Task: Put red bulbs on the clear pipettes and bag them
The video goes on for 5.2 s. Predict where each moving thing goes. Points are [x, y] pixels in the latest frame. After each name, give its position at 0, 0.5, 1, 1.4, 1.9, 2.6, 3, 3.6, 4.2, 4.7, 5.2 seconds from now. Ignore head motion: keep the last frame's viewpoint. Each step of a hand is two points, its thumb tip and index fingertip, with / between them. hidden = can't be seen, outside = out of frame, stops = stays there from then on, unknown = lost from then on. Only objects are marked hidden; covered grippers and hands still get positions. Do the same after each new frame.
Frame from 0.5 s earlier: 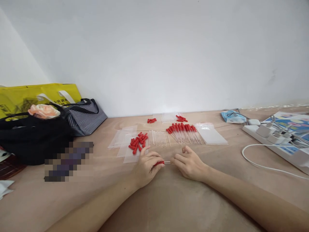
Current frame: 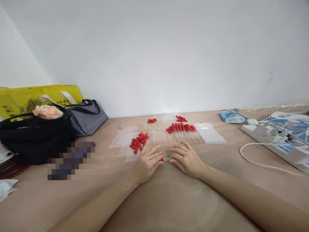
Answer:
red rubber bulb: [161, 159] [163, 163] [161, 161] [160, 162] [165, 144] [191, 127] [193, 128] hidden hidden hidden hidden
clear pipette: [168, 159] [169, 161] [167, 161] [168, 161] [175, 146] hidden hidden hidden hidden hidden hidden
red rubber bulb: hidden hidden hidden hidden hidden hidden hidden [139, 134] [144, 132] [158, 159] [160, 157]
clear pipette: hidden hidden hidden hidden hidden hidden hidden [174, 139] [176, 147] [174, 153] [171, 155]
left hand: [162, 161]/[165, 159] [165, 163]/[168, 163] [163, 161]/[165, 162] [163, 163]/[164, 165] [159, 160]/[160, 149] [157, 160]/[160, 158] [157, 161]/[161, 158] [143, 135]/[140, 135] [147, 133]/[146, 135] [157, 161]/[159, 158] [161, 158]/[164, 158]
right hand: [171, 161]/[171, 160] [171, 164]/[168, 163] [170, 163]/[169, 162] [172, 162]/[172, 164] [180, 149]/[180, 150] [189, 133]/[187, 131] [170, 138]/[172, 138] [176, 142]/[177, 143] [182, 152]/[177, 151] [180, 154]/[175, 154] [177, 157]/[172, 157]

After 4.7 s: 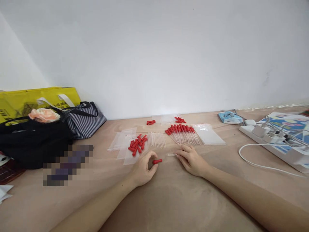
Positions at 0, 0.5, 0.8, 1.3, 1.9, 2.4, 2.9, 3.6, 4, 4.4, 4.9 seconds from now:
red rubber bulb: [157, 161] [160, 159] [160, 157] [159, 163] [160, 167] [162, 157] [184, 127] hidden hidden hidden hidden
clear pipette: [173, 155] [170, 158] [169, 157] [168, 163] [168, 166] [171, 158] hidden hidden hidden hidden hidden
red rubber bulb: hidden hidden hidden hidden hidden hidden hidden hidden hidden [137, 131] [159, 158]
clear pipette: hidden hidden hidden hidden hidden hidden hidden hidden hidden [170, 133] [173, 154]
left hand: [157, 164]/[158, 160] [160, 160]/[163, 160] [161, 159]/[164, 160] [162, 163]/[163, 167] [164, 167]/[165, 171] [159, 164]/[161, 157] [157, 163]/[158, 162] [157, 163]/[158, 162] [140, 132]/[134, 136] [141, 132]/[137, 135] [160, 163]/[161, 152]
right hand: [179, 157]/[174, 156] [176, 160]/[171, 159] [175, 161]/[169, 161] [176, 163]/[169, 164] [173, 166]/[170, 168] [175, 159]/[174, 159] [184, 131]/[182, 129] [163, 138]/[167, 137] [164, 139]/[165, 137] [170, 136]/[171, 140] [178, 157]/[172, 154]

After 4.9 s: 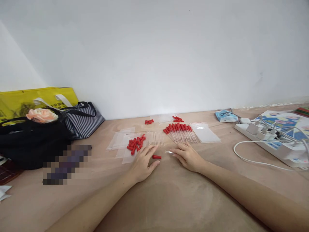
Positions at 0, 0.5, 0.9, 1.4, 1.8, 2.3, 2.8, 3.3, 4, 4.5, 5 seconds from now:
red rubber bulb: [156, 157] [158, 156] [159, 157] [157, 160] [157, 164] [159, 165] [157, 155] [167, 128] hidden hidden hidden
clear pipette: [171, 152] [169, 156] [167, 157] [164, 160] [164, 163] [163, 165] [165, 157] hidden hidden hidden hidden
left hand: [158, 161]/[158, 151] [158, 158]/[161, 157] [159, 159]/[163, 157] [160, 160]/[160, 163] [161, 165]/[162, 168] [162, 165]/[162, 168] [157, 160]/[158, 153] [152, 157]/[153, 157] [151, 156]/[152, 157] [145, 136]/[140, 138] [142, 130]/[143, 134]
right hand: [175, 155]/[169, 152] [174, 160]/[169, 159] [172, 160]/[167, 159] [170, 163]/[165, 162] [170, 164]/[166, 165] [166, 164]/[164, 165] [169, 158]/[167, 157] [168, 133]/[169, 132] [163, 137]/[166, 139] [160, 138]/[163, 138] [169, 136]/[171, 137]

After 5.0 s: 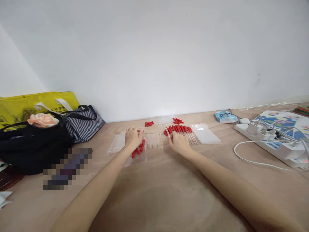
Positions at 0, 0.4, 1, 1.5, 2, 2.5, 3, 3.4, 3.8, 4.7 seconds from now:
red rubber bulb: [139, 131] [157, 157] [159, 158] [157, 160] [158, 168] [159, 164] [186, 129] hidden hidden hidden
clear pipette: [168, 133] [170, 153] [166, 158] [164, 160] [166, 166] [165, 164] hidden hidden hidden hidden
left hand: [143, 132]/[143, 136] [158, 160]/[161, 157] [160, 159]/[163, 161] [160, 160]/[161, 163] [163, 168]/[163, 171] [163, 166]/[163, 169] [157, 163]/[160, 159] [158, 164]/[160, 164] [150, 155]/[149, 156] [147, 136]/[145, 136]
right hand: [170, 137]/[172, 139] [177, 157]/[170, 153] [173, 162]/[166, 159] [174, 163]/[166, 161] [172, 165]/[168, 167] [168, 166]/[166, 167] [186, 132]/[185, 130] [181, 131]/[182, 132] [162, 139]/[164, 137] [186, 150]/[181, 149]

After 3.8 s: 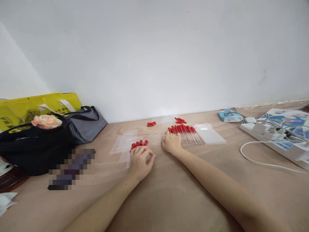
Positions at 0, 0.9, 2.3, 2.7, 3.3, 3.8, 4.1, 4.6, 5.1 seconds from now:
red rubber bulb: hidden [146, 134] [160, 162] [161, 166] [163, 167] [163, 165] [193, 130] [194, 131] hidden
clear pipette: hidden [184, 144] [169, 163] [170, 165] [170, 167] [170, 164] [197, 136] hidden hidden
left hand: [153, 156]/[152, 156] [149, 136]/[148, 136] [164, 162]/[166, 165] [166, 167]/[166, 171] [167, 168]/[167, 171] [163, 161]/[167, 163] [161, 162]/[161, 156] [162, 166]/[164, 166] [155, 156]/[152, 160]
right hand: [164, 139]/[167, 137] [190, 151]/[185, 150] [176, 166]/[173, 168] [175, 166]/[174, 169] [173, 166]/[172, 169] [174, 166]/[173, 166] [193, 134]/[191, 132] [193, 133]/[194, 134] [168, 141]/[169, 144]

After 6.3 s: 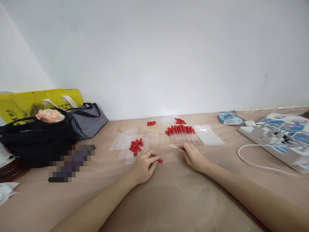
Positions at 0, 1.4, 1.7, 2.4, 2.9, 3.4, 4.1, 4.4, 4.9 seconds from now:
red rubber bulb: [159, 160] [158, 163] [159, 165] [169, 134] [165, 131] hidden hidden hidden hidden
clear pipette: [176, 148] [168, 163] [166, 165] [173, 140] hidden hidden hidden hidden hidden
red rubber bulb: hidden hidden hidden hidden hidden hidden [139, 131] [156, 154] [158, 161]
left hand: [158, 161]/[163, 159] [163, 164]/[163, 167] [164, 166]/[163, 168] [152, 157]/[150, 152] [153, 158]/[152, 158] [140, 144]/[136, 143] [144, 130]/[142, 134] [154, 152]/[153, 150] [158, 162]/[160, 161]
right hand: [181, 150]/[178, 149] [175, 165]/[170, 166] [172, 165]/[169, 168] [176, 143]/[173, 139] [164, 137]/[165, 137] [163, 138]/[163, 141] [181, 155]/[181, 159] [180, 156]/[173, 150] [176, 160]/[173, 161]

